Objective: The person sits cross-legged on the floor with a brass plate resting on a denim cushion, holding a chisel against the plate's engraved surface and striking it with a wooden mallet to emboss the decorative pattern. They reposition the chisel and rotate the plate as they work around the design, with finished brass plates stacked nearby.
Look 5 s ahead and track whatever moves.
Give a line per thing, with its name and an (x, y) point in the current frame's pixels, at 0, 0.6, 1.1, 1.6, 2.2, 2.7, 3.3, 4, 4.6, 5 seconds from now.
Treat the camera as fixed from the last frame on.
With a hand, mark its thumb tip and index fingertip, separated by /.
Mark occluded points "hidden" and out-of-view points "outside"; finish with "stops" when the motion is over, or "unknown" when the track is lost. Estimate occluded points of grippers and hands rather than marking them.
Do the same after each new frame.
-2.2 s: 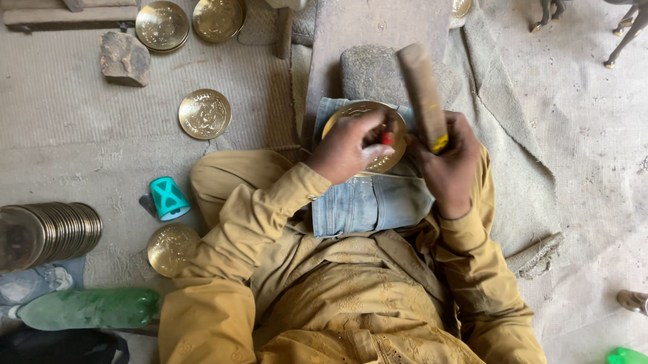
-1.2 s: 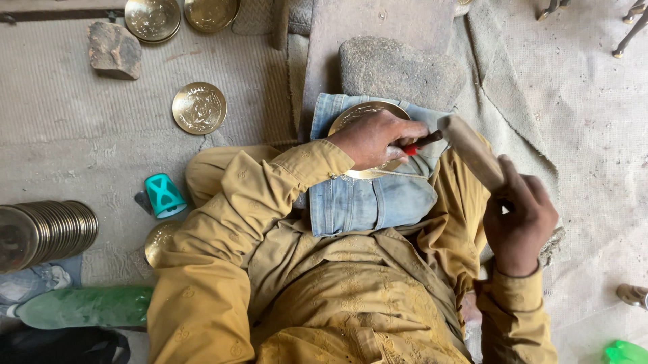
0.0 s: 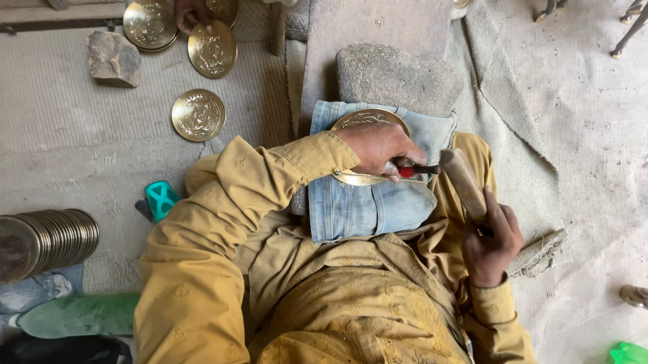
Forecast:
wooden mallet stick: (466, 189) (463, 201) (497, 218) (400, 136) (395, 106) (481, 129) (511, 133) (481, 164) (495, 177) (512, 183)
metal chisel with red band: (413, 171) (409, 178) (406, 179) (365, 170) (385, 159) (409, 140) (415, 144) (420, 158) (420, 162) (419, 165)
left hand: (398, 187)/(425, 168) (389, 188)/(420, 179) (384, 187)/(409, 178) (341, 173)/(363, 161) (381, 165)/(387, 152) (408, 155)/(414, 123) (414, 157)/(426, 123) (413, 178)/(431, 156) (411, 181)/(422, 161) (405, 182)/(431, 157)
right hand: (472, 215)/(486, 195) (467, 220)/(480, 208) (472, 222)/(480, 218) (400, 167)/(412, 154) (407, 135)/(413, 117) (471, 161)/(493, 154) (511, 158)/(511, 154) (492, 177)/(499, 177) (479, 187)/(490, 194) (483, 191)/(492, 191)

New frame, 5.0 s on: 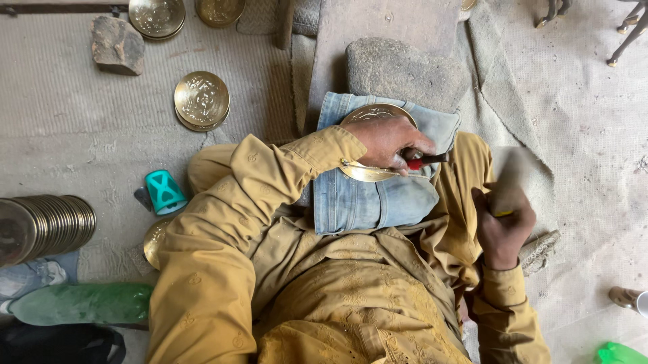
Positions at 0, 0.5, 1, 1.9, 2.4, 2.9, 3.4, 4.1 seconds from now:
wooden mallet stick: (509, 183) (473, 178) (516, 181) (458, 182) (477, 182) (525, 179) (440, 126) (432, 115)
metal chisel with red band: (420, 163) (417, 164) (415, 165) (409, 167) (405, 167) (339, 123) (360, 122) (367, 118)
left hand: (406, 179)/(432, 156) (405, 182)/(434, 160) (399, 183)/(425, 164) (389, 182)/(416, 168) (385, 179)/(412, 163) (333, 131)/(335, 117) (367, 132)/(367, 100) (370, 130)/(374, 102)
right hand: (481, 191)/(490, 191) (474, 191)/(484, 193) (471, 192)/(481, 195) (460, 198)/(470, 196) (463, 198)/(473, 197) (451, 191)/(465, 183) (430, 179)/(445, 149) (469, 143)/(471, 119)

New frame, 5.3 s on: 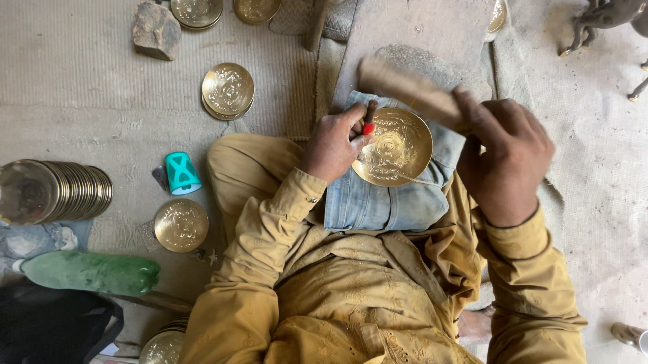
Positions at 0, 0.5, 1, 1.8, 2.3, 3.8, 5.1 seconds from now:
wooden mallet stick: (420, 97) (429, 138) (431, 147) (460, 133) (442, 136) (402, 105) (417, 129)
metal chisel with red band: (369, 124) (349, 137) (381, 120) (372, 133) (374, 135) (355, 142) (368, 143)
left hand: (375, 141)/(370, 112) (349, 146)/(346, 129) (377, 122)/(387, 105) (375, 138)/(380, 118) (375, 137)/(381, 115) (364, 150)/(353, 141) (377, 152)/(366, 137)
right hand: (476, 123)/(456, 94) (418, 170)/(435, 161) (416, 179)/(430, 173) (461, 168)/(488, 136) (471, 162)/(474, 137) (460, 139)/(444, 94) (470, 135)/(442, 120)

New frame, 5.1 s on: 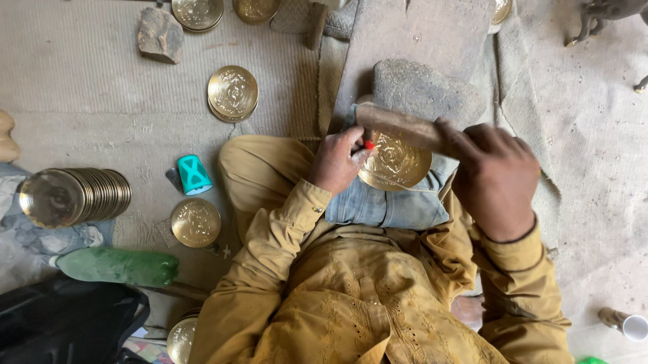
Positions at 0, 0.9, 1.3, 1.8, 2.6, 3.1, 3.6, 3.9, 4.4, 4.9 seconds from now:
wooden mallet stick: (415, 132) (396, 115) (399, 109) (416, 130) (417, 125) (408, 103) (415, 122) (415, 122) (434, 108) (489, 168)
metal chisel with red band: (369, 144) (366, 146) (367, 146) (368, 144) (371, 141) (373, 141) (374, 138) (370, 133) (381, 131) (428, 148)
left hand: (378, 152)/(367, 138) (378, 155)/(367, 140) (379, 155)/(366, 144) (381, 153)/(367, 142) (385, 152)/(371, 141) (386, 152)/(372, 140) (389, 151)/(376, 140) (382, 143)/(369, 135) (389, 143)/(384, 124) (416, 161)/(445, 139)
right hand: (467, 139)/(440, 125) (445, 128)/(428, 108) (456, 135)/(426, 109) (452, 135)/(422, 120) (455, 128)/(418, 113) (451, 105)/(427, 90) (445, 120)/(412, 110) (463, 134)/(438, 117) (427, 147)/(449, 130) (470, 199)/(499, 178)

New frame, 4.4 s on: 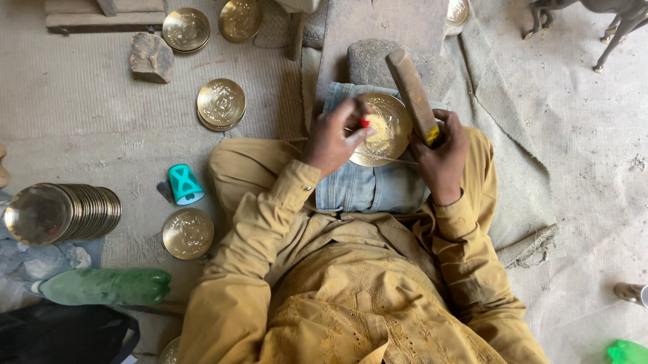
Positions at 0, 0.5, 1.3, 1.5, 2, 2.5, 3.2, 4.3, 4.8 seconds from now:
wooden mallet stick: (412, 96) (473, 146) (507, 164) (497, 165) (473, 167) (460, 166) (498, 153) (501, 149) (441, 88)
metal chisel with red band: (364, 121) (413, 135) (411, 149) (411, 148) (409, 150) (406, 148) (406, 147) (378, 127) (358, 128)
left hand: (374, 132)/(367, 114) (403, 150)/(426, 124) (402, 164)/(425, 139) (400, 164)/(422, 139) (400, 166)/(420, 143) (396, 167)/(408, 148) (396, 164)/(412, 144) (387, 140)/(391, 114) (370, 138)/(356, 121)
right hand: (411, 134)/(429, 114) (460, 179)/(484, 152) (478, 186)/(497, 171) (475, 186)/(489, 174) (473, 189)/(483, 176) (473, 184)/(473, 181) (471, 177)/(480, 180) (468, 173)/(479, 177) (436, 140)/(451, 104)

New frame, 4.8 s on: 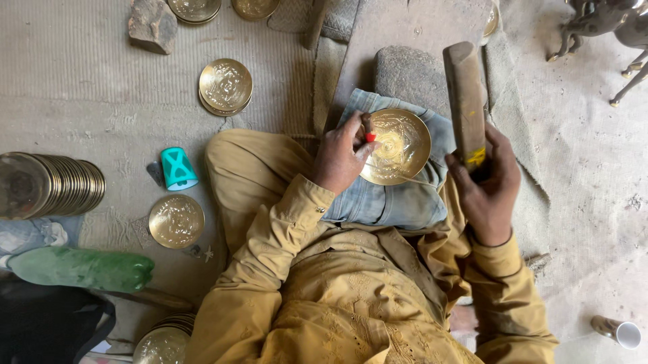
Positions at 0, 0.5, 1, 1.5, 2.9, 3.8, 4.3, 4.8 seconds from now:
wooden mallet stick: (466, 107) (414, 107) (423, 121) (409, 96) (432, 117) (431, 79) (403, 128) (442, 113)
metal chisel with red band: (370, 133) (369, 138) (368, 135) (373, 136) (380, 137) (384, 138) (321, 121) (383, 117)
engraved brass plate: (391, 147) (391, 147) (391, 147) (391, 147) (391, 147) (391, 147) (386, 147) (384, 134)
left hand: (380, 145)/(368, 126) (380, 146)/(366, 134) (380, 146)/(367, 132) (385, 145)/(372, 131) (391, 151)/(376, 139) (394, 152)/(380, 137) (340, 131)/(329, 120) (387, 123)/(387, 96)
right hand: (450, 160)/(473, 125) (471, 117)/(438, 100) (459, 114)/(429, 99) (473, 109)/(437, 94) (476, 99)/(448, 91) (483, 108)/(454, 93) (411, 162)/(431, 139) (417, 153)/(430, 142)

